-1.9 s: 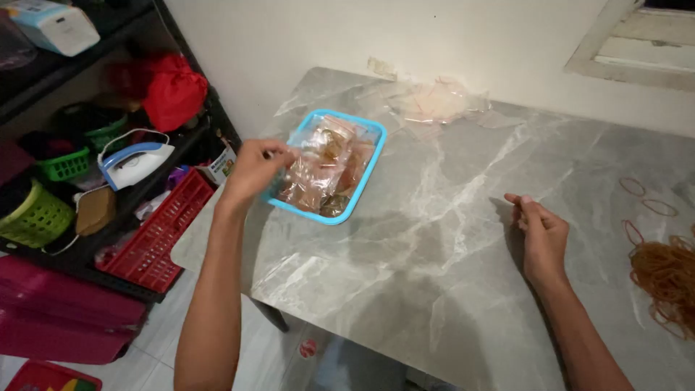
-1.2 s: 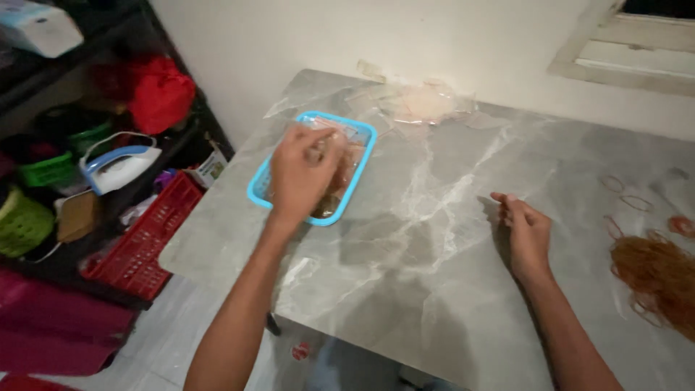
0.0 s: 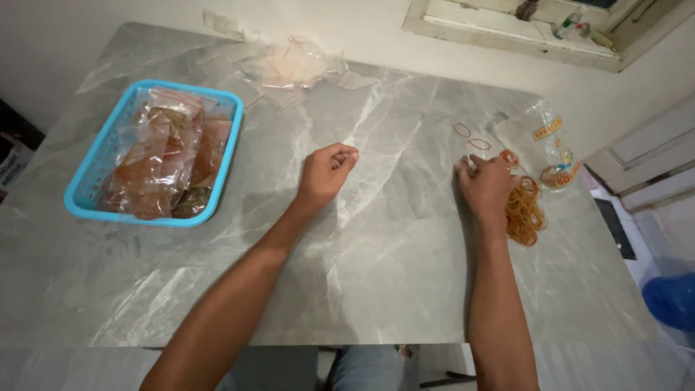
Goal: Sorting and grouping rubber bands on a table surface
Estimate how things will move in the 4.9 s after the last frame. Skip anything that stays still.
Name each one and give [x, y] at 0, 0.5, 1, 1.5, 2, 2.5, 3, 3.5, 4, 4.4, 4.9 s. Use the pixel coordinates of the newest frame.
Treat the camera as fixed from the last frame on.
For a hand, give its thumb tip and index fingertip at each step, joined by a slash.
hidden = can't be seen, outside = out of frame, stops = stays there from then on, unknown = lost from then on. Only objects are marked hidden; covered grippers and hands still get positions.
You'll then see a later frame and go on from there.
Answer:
red rubber band: [468, 169] [465, 165] [400, 167] [366, 184] stops
amber rubber band: hidden hidden hidden hidden hidden [503, 171] [505, 165] [441, 154] [364, 175] stops
right hand: [460, 168]/[469, 159] [454, 165]/[465, 168] [397, 168]/[399, 167] [373, 173]/[371, 174] [483, 174]/[487, 171] [500, 167]/[503, 166] [504, 159]/[507, 162] [440, 154]/[442, 148] [368, 193]/[366, 186] [372, 188]/[371, 178] [468, 180]/[475, 175]

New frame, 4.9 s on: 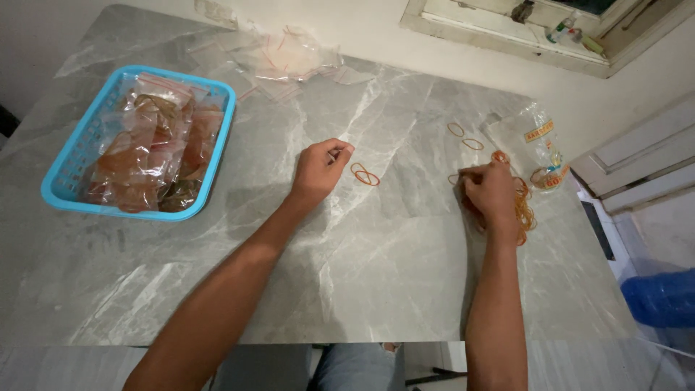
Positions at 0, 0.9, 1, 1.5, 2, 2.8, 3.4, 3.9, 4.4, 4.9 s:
yellow rubber band: [457, 179] [467, 160] [451, 158] [374, 176] [366, 178] hidden hidden hidden hidden hidden
amber rubber band: hidden hidden hidden hidden hidden [494, 173] [479, 160] [380, 169] [366, 173] [368, 172]
right hand: [462, 179]/[470, 174] [466, 156]/[468, 157] [451, 157]/[452, 156] [375, 174]/[379, 177] [428, 165]/[430, 161] [493, 170]/[496, 175] [479, 157]/[483, 156] [380, 170]/[380, 168] [361, 180]/[362, 177] [435, 165]/[438, 158]

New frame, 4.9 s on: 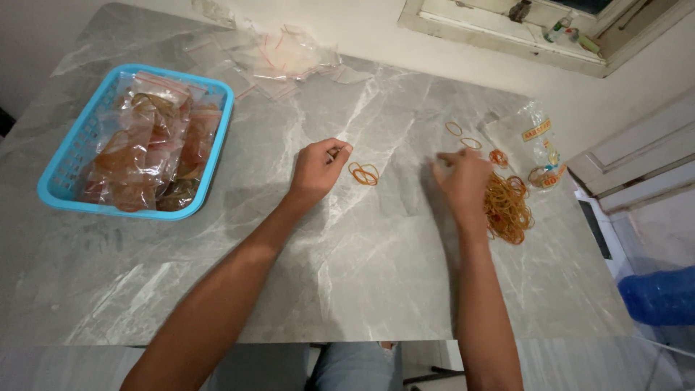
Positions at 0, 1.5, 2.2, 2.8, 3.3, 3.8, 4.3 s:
amber rubber band: hidden [473, 155] [365, 173] [362, 173] [361, 172] hidden hidden
olive rubber band: hidden hidden hidden hidden hidden [472, 172] [440, 149]
left hand: [345, 150]/[349, 150] [345, 148]/[350, 149] [347, 148]/[350, 150] [347, 149]/[351, 149] [345, 149]/[349, 148] [347, 149]/[348, 149] [355, 166]/[359, 164]
right hand: [434, 165]/[437, 158] [476, 154]/[478, 150] [365, 184]/[367, 180] [363, 186]/[361, 182] [446, 167]/[449, 165] [478, 171]/[479, 169] [442, 149]/[442, 144]

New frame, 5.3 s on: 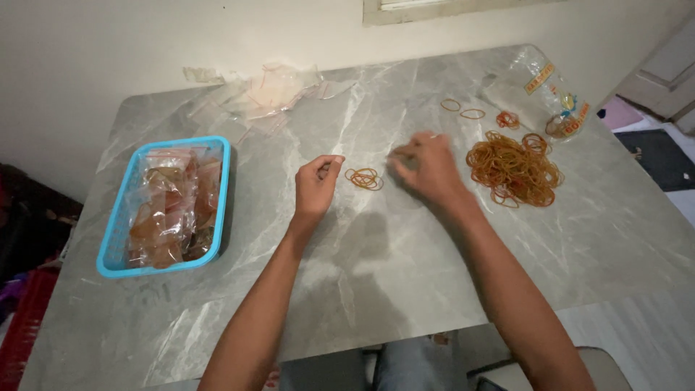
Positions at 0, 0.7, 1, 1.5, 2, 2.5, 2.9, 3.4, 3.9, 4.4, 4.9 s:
amber rubber band: hidden [472, 162] [472, 155] [425, 149] [361, 179] [363, 178] hidden hidden hidden hidden hidden
red-orange rubber band: hidden hidden hidden hidden hidden hidden [479, 156] [495, 145] [490, 141] [393, 155] [359, 176]
right hand: [389, 162]/[390, 157] [476, 164]/[480, 162] [474, 151]/[480, 150] [429, 146]/[433, 145] [360, 187]/[366, 186] [447, 162]/[456, 163] [474, 156]/[482, 157] [501, 141]/[503, 145] [494, 136]/[497, 143] [396, 152]/[399, 153] [356, 186]/[360, 184]

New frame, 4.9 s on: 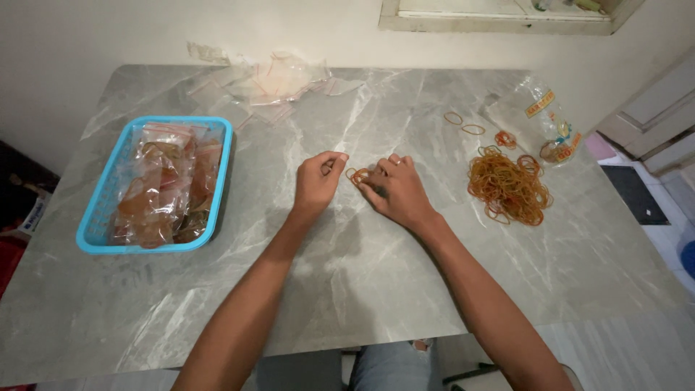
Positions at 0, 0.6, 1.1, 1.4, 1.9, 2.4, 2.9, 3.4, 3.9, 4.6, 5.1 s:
amber rubber band: hidden hidden [492, 153] [490, 147] [425, 156] [370, 179] [368, 181] hidden hidden hidden hidden
amber rubber band: hidden hidden hidden hidden hidden [463, 171] [463, 172] [463, 172] [452, 176] [367, 179] [365, 180]
right hand: [360, 186]/[363, 185] [479, 163]/[483, 161] [494, 151]/[496, 152] [497, 145]/[499, 144] [430, 154]/[430, 149] [373, 178]/[372, 175] [435, 164]/[433, 152] [464, 177]/[465, 173] [452, 176]/[461, 171] [369, 186]/[372, 183] [375, 173]/[375, 172]

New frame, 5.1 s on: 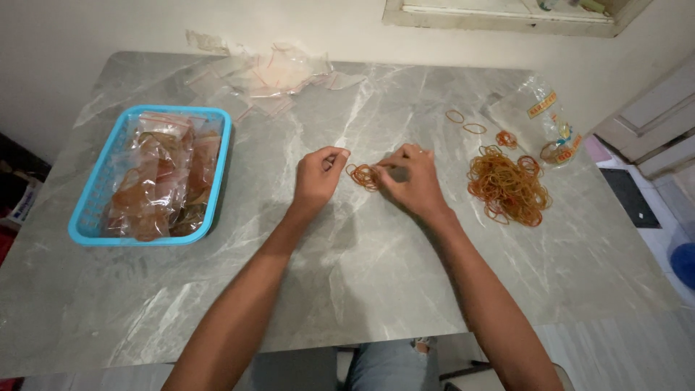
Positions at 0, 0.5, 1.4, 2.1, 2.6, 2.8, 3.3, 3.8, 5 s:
amber rubber band: hidden [479, 166] [437, 151] [370, 175] [367, 176] hidden hidden hidden hidden
small empty zip bag: [273, 104] [273, 104] [273, 104] [273, 104] [273, 105] [275, 112] [272, 117] [257, 106] [363, 160]
left hand: [345, 155]/[348, 155] [343, 155]/[346, 155] [345, 155]/[348, 155] [344, 155]/[346, 152] [279, 123]/[275, 114] [289, 125]/[287, 134] [275, 127]/[278, 133] [262, 111]/[263, 112] [365, 168]/[360, 160]
right hand: [376, 169]/[376, 169] [482, 173]/[488, 171] [440, 150]/[437, 144] [375, 168]/[376, 159] [389, 157]/[387, 151] [390, 156]/[387, 151] [390, 157]/[385, 151] [387, 159]/[383, 153] [371, 160]/[371, 160]

